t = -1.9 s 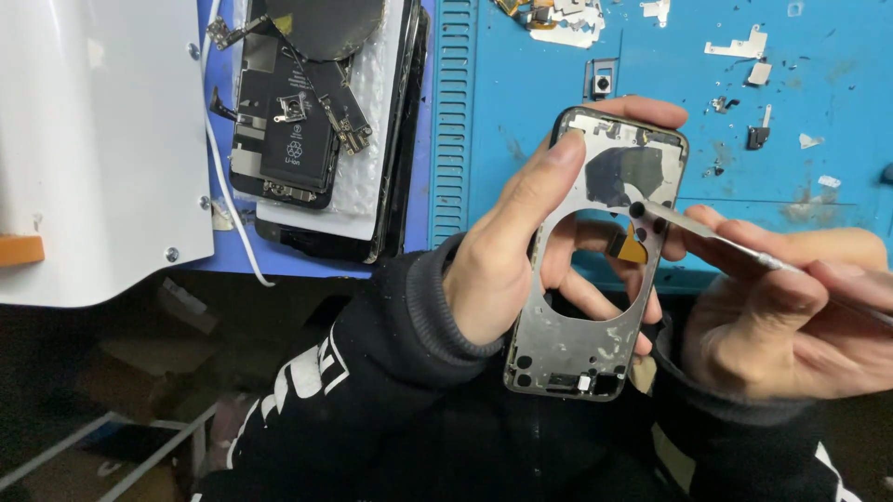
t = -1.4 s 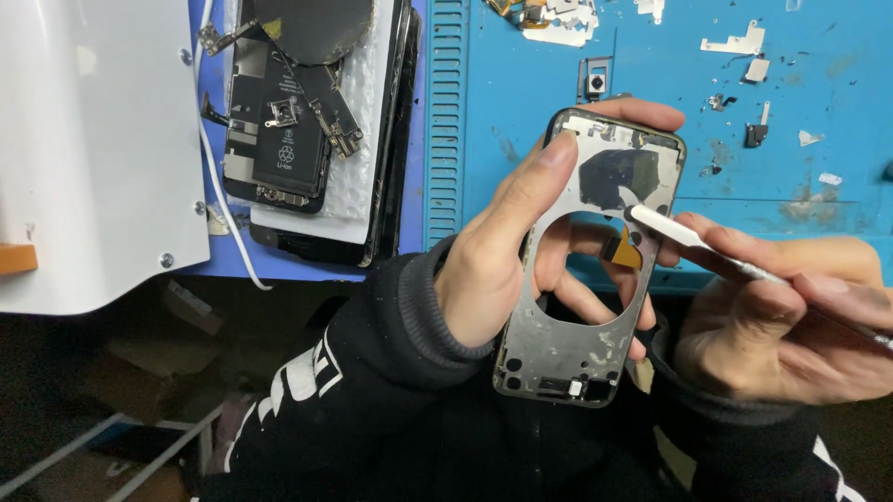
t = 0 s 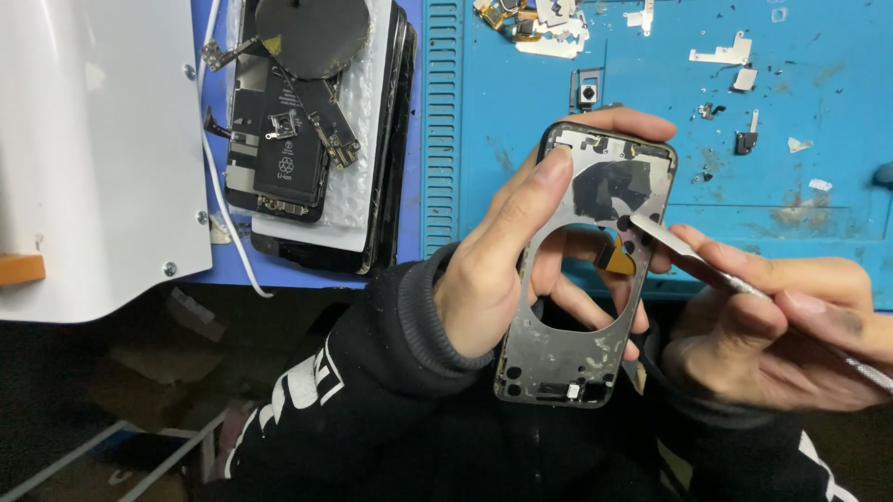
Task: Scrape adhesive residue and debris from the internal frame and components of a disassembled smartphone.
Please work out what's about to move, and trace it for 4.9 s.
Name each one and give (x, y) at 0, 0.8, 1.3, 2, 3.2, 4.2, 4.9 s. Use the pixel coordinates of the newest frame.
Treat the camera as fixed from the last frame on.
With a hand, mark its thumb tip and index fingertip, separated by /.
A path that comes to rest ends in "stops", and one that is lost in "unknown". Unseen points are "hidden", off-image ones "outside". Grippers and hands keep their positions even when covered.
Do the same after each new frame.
smartphone housing frame: (587, 265) (589, 268) (588, 264) (583, 260) (589, 259) (574, 247) (581, 256)
metal scraper tool: (760, 297) (785, 267) (786, 273) (774, 266) (797, 257) (796, 356) (661, 313)
left hand: (549, 142)/(653, 126) (565, 136)/(661, 133) (560, 126)/(657, 134) (548, 125)/(660, 119) (543, 118)/(660, 133) (514, 115)/(623, 94) (543, 138)/(620, 98)
right hand: (758, 309)/(713, 263) (791, 275)/(831, 248) (801, 282)/(832, 263) (777, 276)/(829, 264) (815, 271)/(854, 240) (725, 267)/(741, 275) (628, 284)/(654, 293)

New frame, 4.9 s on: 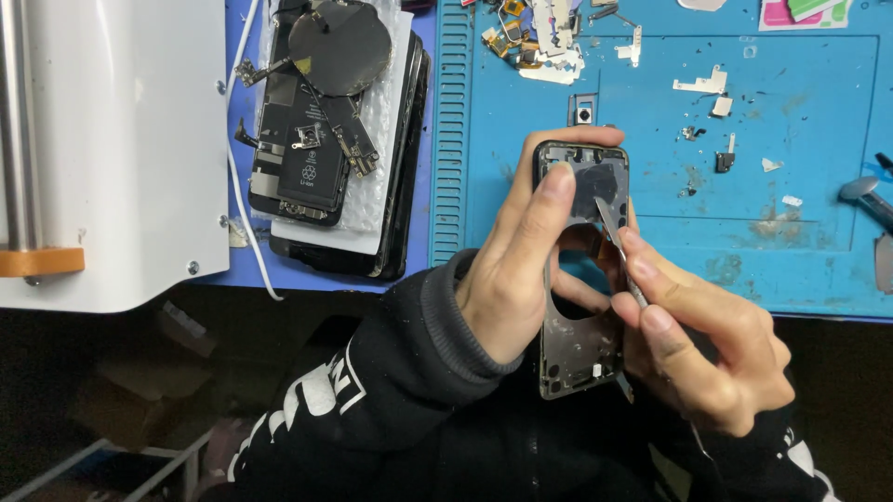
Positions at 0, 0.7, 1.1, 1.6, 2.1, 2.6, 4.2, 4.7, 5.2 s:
smartphone housing frame: (582, 269) (583, 265) (576, 270) (572, 274) (574, 269) (599, 272) (611, 297) (603, 276) (611, 258)
metal scraper tool: (653, 321) (633, 324) (663, 320) (665, 317) (842, 366) outside hidden hidden hidden
double-edge razor blade: (885, 262) (885, 262) (885, 262) (885, 262) (885, 262) (885, 262) (885, 262) outside outside
left hand: (551, 165)/(611, 134) (550, 168)/(614, 140) (545, 162)/(618, 140) (551, 152)/(640, 155) (534, 144)/(625, 145) (563, 131)/(682, 138) (571, 148)/(690, 160) (564, 127)/(684, 140) (556, 112)/(674, 124)
right hand: (622, 296)/(647, 301) (624, 290)/(629, 304) (626, 297)/(653, 302) (650, 305)/(663, 303) (757, 338)/(804, 305) outside unknown

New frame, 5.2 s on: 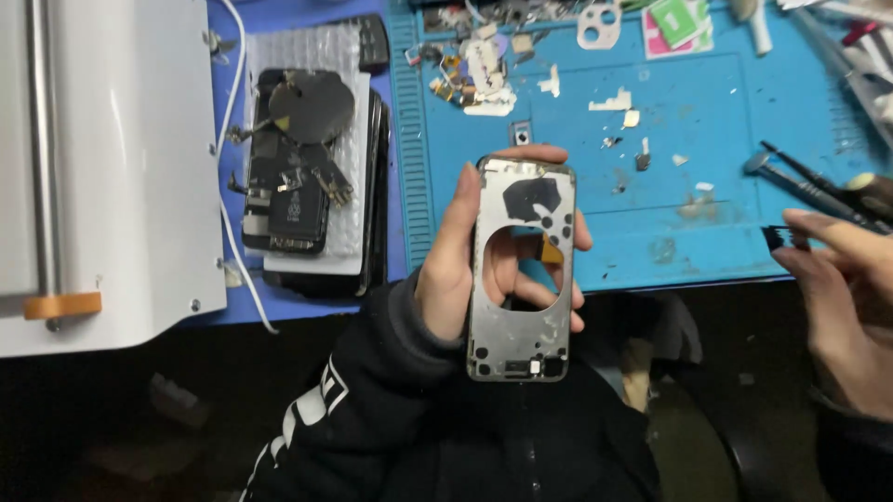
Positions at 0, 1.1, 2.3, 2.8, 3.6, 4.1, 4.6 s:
smartphone housing frame: (522, 269) (525, 271) (551, 270) (556, 276) (551, 295) (538, 285) (542, 280)
double-edge razor blade: (786, 238) (593, 246) (576, 271) (579, 273) (573, 281) (599, 281) (569, 276)
left hand: (455, 163)/(548, 161) (481, 181)/(544, 173) (534, 248)/(557, 201) (543, 256)/(563, 207) (534, 227)/(572, 212) (501, 194)/(558, 186) (507, 206)/(557, 191)
right hand: (776, 269)/(780, 234) (608, 248)/(625, 226) (597, 252)/(598, 245) (599, 251)/(598, 251) (597, 262)/(596, 260) (624, 263)/(617, 264) (594, 259)/(604, 259)

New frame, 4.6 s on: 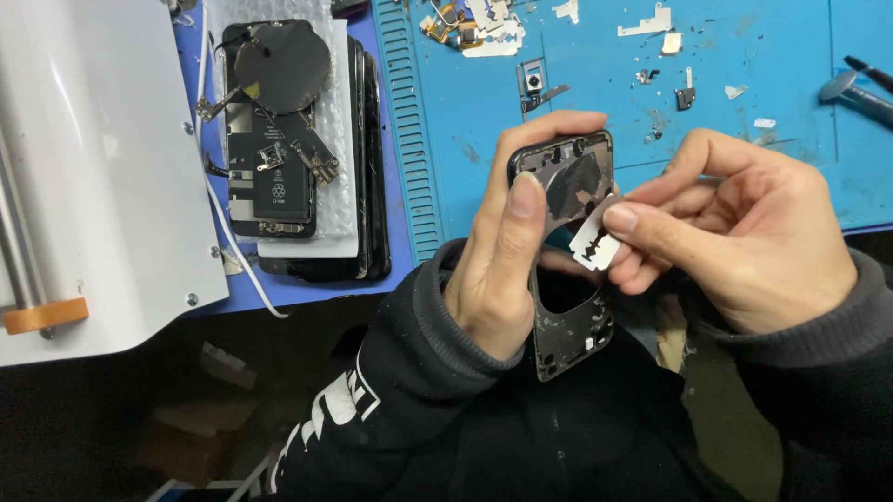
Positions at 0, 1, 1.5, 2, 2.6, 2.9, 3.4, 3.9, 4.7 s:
smartphone housing frame: (567, 257) (569, 264) (568, 267) (565, 267) (565, 274) (565, 274) (564, 278) (564, 283) (564, 276)
left hand: (517, 168)/(585, 134) (533, 193)/(592, 148) (522, 173)/(600, 132) (530, 169)/(603, 133) (548, 168)/(605, 156) (550, 170)/(605, 163) (559, 175)/(609, 165) (558, 185)/(613, 175) (537, 168)/(608, 145)
right hand: (632, 212)/(645, 210) (626, 223)/(650, 212) (633, 203)/(636, 185) (622, 202)/(631, 181) (625, 207)/(626, 191) (621, 209)/(620, 195) (623, 213)/(621, 201) (621, 214)/(619, 200) (652, 196)/(680, 195)

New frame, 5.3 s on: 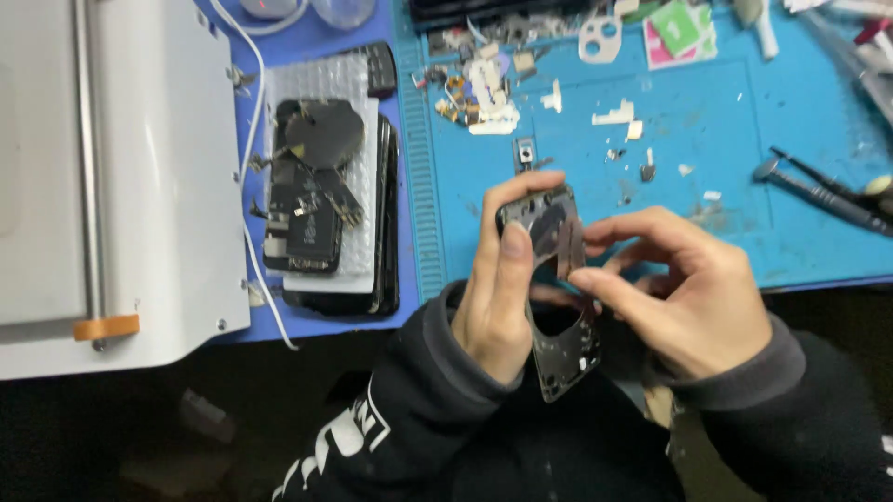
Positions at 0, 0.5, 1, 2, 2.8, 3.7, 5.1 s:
smartphone housing frame: (554, 290) (553, 288) (556, 292) (563, 291) (549, 290) (535, 284) (551, 290)
double-edge razor blade: (569, 248) (569, 232) (576, 234) (581, 229) (577, 238) (562, 248) (574, 254)
left hand: (506, 224)/(554, 178) (501, 203)/(558, 162) (497, 195)/(566, 159) (517, 197)/(574, 156) (492, 177)/(570, 165) (482, 183)/(564, 177) (527, 242)/(551, 198)
right hand: (587, 278)/(589, 235) (582, 271)/(592, 199) (587, 278)/(596, 199) (598, 270)/(600, 198) (587, 277)/(601, 203) (575, 269)/(587, 219) (583, 275)/(595, 220)

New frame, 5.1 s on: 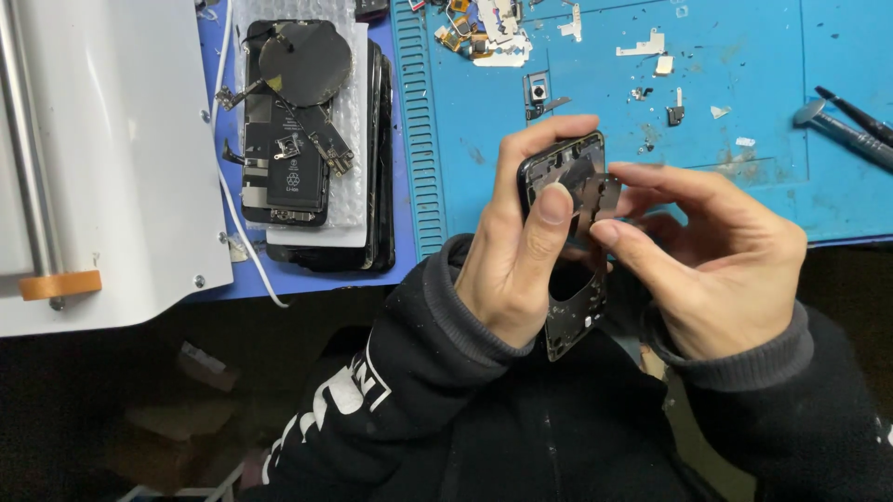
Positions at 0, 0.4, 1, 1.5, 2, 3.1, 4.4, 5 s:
double-edge razor blade: (597, 208) (603, 215) (604, 219) (623, 218) (601, 212) (597, 220) (604, 216) (605, 216)
left hand: (553, 193)/(578, 142) (571, 204)/(581, 147) (575, 216)/(582, 143) (552, 189)/(575, 124) (543, 208)/(569, 141) (547, 214)/(573, 142) (525, 168)/(597, 131) (548, 146)/(608, 145)
right hand: (606, 231)/(624, 169) (621, 211)/(625, 185) (622, 217)/(622, 189) (641, 217)/(643, 190) (624, 205)/(636, 202) (617, 212)/(628, 212) (621, 205)/(640, 204) (620, 208)/(634, 214)

